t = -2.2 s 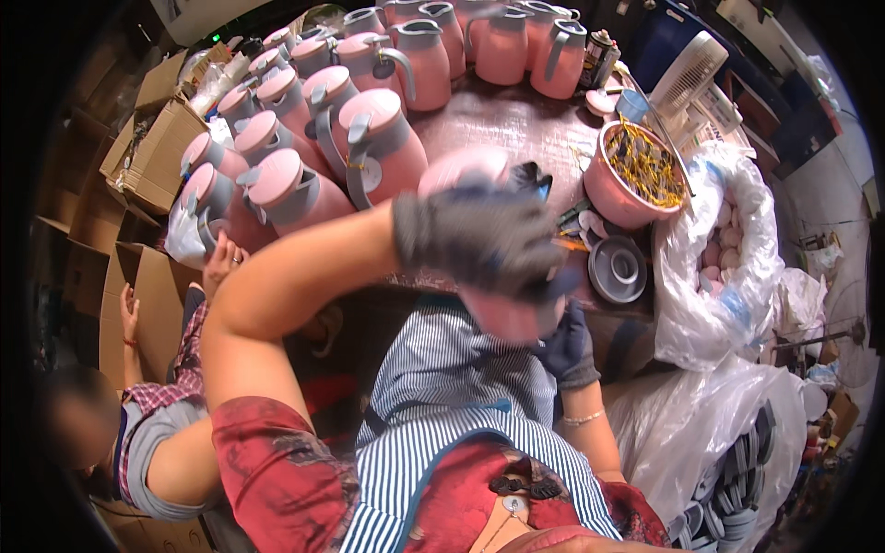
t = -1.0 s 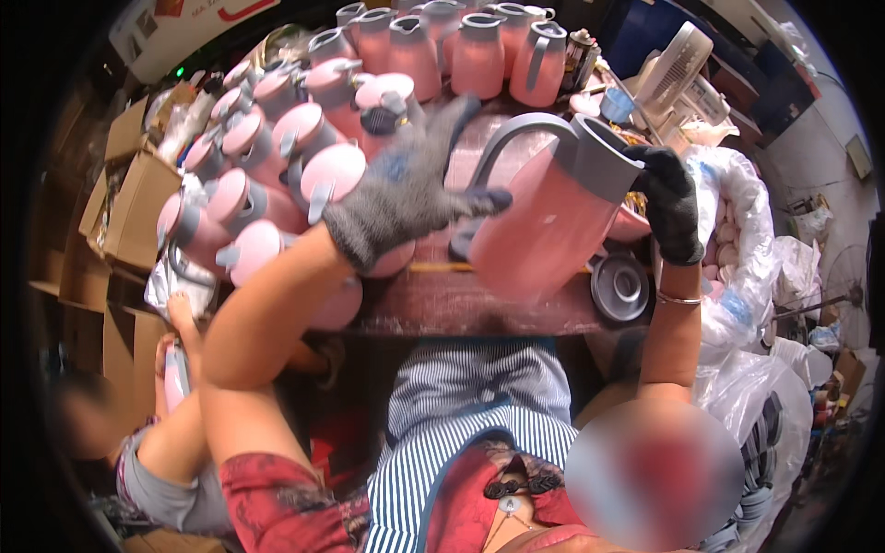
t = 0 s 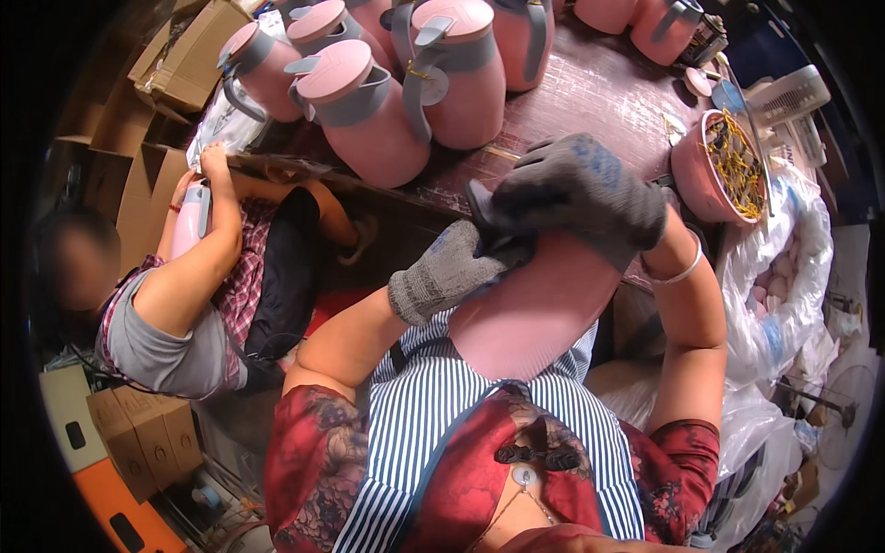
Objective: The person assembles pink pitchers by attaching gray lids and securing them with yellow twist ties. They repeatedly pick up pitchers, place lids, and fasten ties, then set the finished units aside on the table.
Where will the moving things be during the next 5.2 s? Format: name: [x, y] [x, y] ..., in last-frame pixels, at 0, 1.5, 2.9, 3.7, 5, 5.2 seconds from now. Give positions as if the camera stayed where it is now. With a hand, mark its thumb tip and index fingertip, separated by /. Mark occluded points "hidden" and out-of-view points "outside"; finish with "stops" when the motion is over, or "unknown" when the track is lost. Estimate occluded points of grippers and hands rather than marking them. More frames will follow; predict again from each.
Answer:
pink pitcher with gray handle: [536, 293] [510, 164] [498, 223] [520, 259] [546, 166] [547, 173]
blue and gray cloth: [509, 210] [594, 173] stops
round gray base cap: hidden [682, 243] [657, 245] [621, 293] hidden hidden
left hand: [520, 261]/[521, 227] [489, 251]/[449, 202] [461, 164]/[452, 146] [434, 173]/[439, 178] [554, 244]/[582, 221] [518, 233]/[522, 211]
right hand: [519, 222]/[502, 198] [662, 237]/[692, 222] [636, 283]/[649, 257] [629, 377]/[616, 294] [594, 256]/[622, 229] [598, 283]/[605, 266]

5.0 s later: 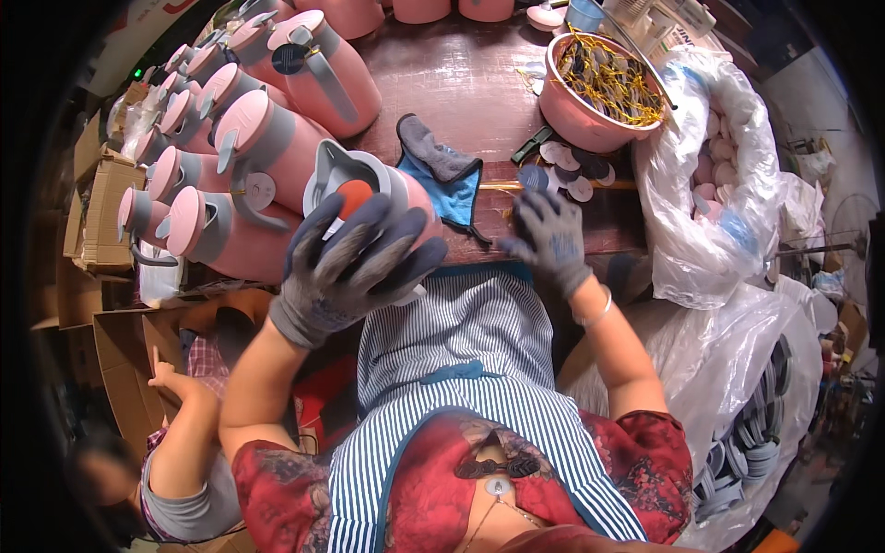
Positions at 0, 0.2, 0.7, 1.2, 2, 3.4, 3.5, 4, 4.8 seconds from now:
pink pitcher with gray handle: [373, 207] [380, 213] [380, 213] [380, 213] [380, 213] [380, 213] [380, 213] [376, 209] [337, 346]
round tag with yellow tie: hidden [536, 228] [461, 257] [463, 258] [465, 258] [274, 184] [286, 206] hidden hidden
pink pitcher lid: hidden hidden hidden hidden hidden hidden hidden [458, 149] [195, 433]
left hand: [416, 275]/[427, 243] [385, 279]/[364, 266] [408, 291]/[391, 265] [409, 289]/[392, 263] [323, 288]/[343, 270] [280, 178]/[274, 156] [276, 194]/[268, 162] [379, 270]/[343, 252] [346, 328]/[327, 292]
right hand: [504, 246]/[521, 206] [520, 269]/[519, 251] [464, 257]/[460, 236] [443, 260]/[425, 227] [479, 250]/[471, 225] [700, 177]/[703, 179] [701, 186]/[703, 189] [603, 134]/[576, 91] [390, 377]/[326, 314]

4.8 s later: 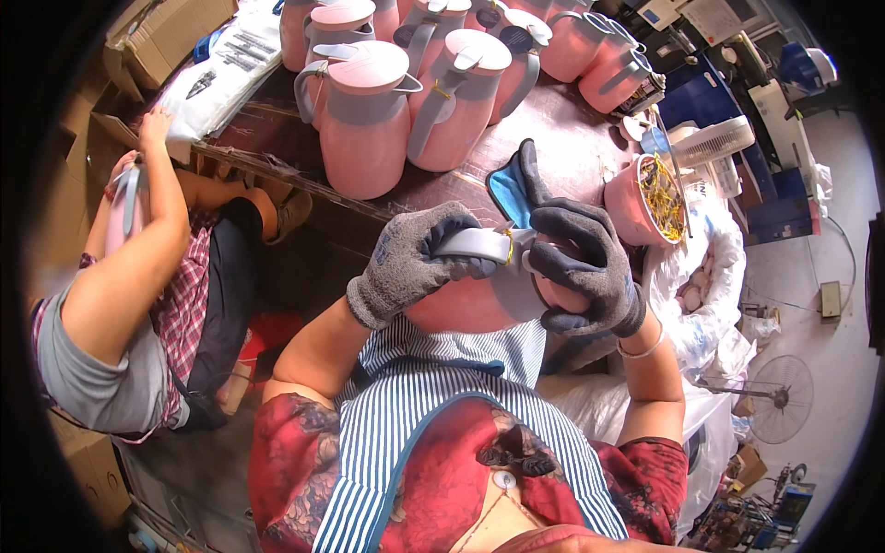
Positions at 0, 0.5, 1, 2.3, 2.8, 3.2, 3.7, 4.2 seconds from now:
pink pitcher with gray handle: [473, 283] [454, 303] [445, 343] [503, 159] [416, 119] stops
pink pitcher lid: [556, 276] [540, 297] [539, 365] [534, 113] [436, 64] stops
pink pitcher with gray handle: [614, 77] [614, 77] [614, 77] [614, 77] [614, 77] [601, 83] [561, 205] [529, 209]
round tag with yellow tie: [577, 240] [577, 240] [577, 240] [577, 240] [577, 240] [577, 240] [577, 240] [557, 253]
pink pitcher with lid: [362, 122] [362, 122] [362, 122] [382, 80] [295, 74] [300, 52] stops
pink pitcher with lid: [454, 101] [454, 101] [454, 101] [454, 101] [365, 47] [380, 34] stops
left hand: [481, 272]/[474, 235] [471, 300]/[469, 260] [465, 314]/[474, 274] [408, 181]/[336, 145] [249, 142]/[241, 130] [271, 159]/[261, 147] [508, 280]/[489, 200] [480, 228]/[472, 191]
right hand: [541, 321]/[528, 249] [537, 361]/[538, 272] [526, 388]/[511, 351] [492, 204]/[537, 154] [516, 109]/[539, 88] [590, 84]/[598, 83] [513, 279]/[531, 255] [543, 279]/[563, 257]

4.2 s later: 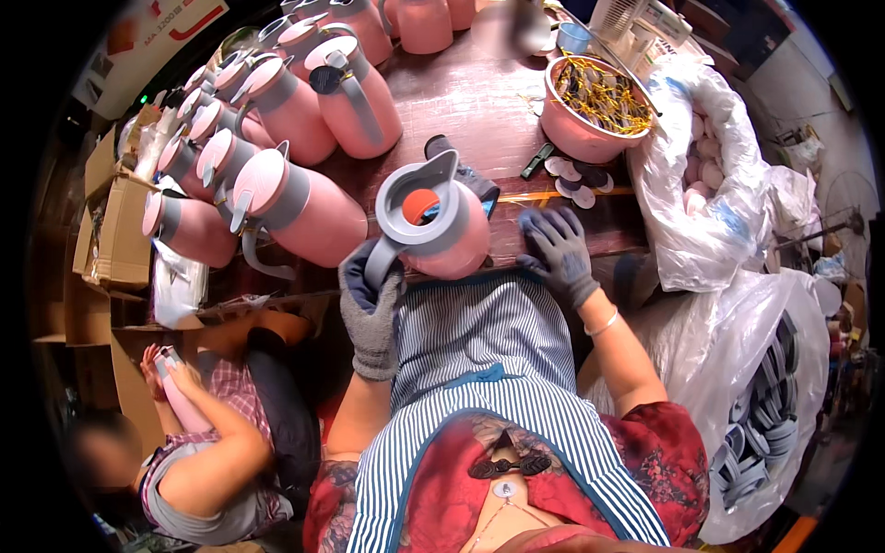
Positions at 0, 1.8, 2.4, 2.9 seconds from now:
pink pitcher with gray handle: [433, 221] [468, 207] stops
round tag with yellow tie: [528, 220] [486, 256] [476, 232] [506, 223]
left hand: [397, 270]/[371, 244] [431, 267]/[437, 252] [425, 246]/[442, 199] [452, 264]/[489, 221]
right hand: [527, 255]/[533, 222] [485, 258]/[488, 240] [490, 258]/[503, 236] [514, 237]/[518, 223]

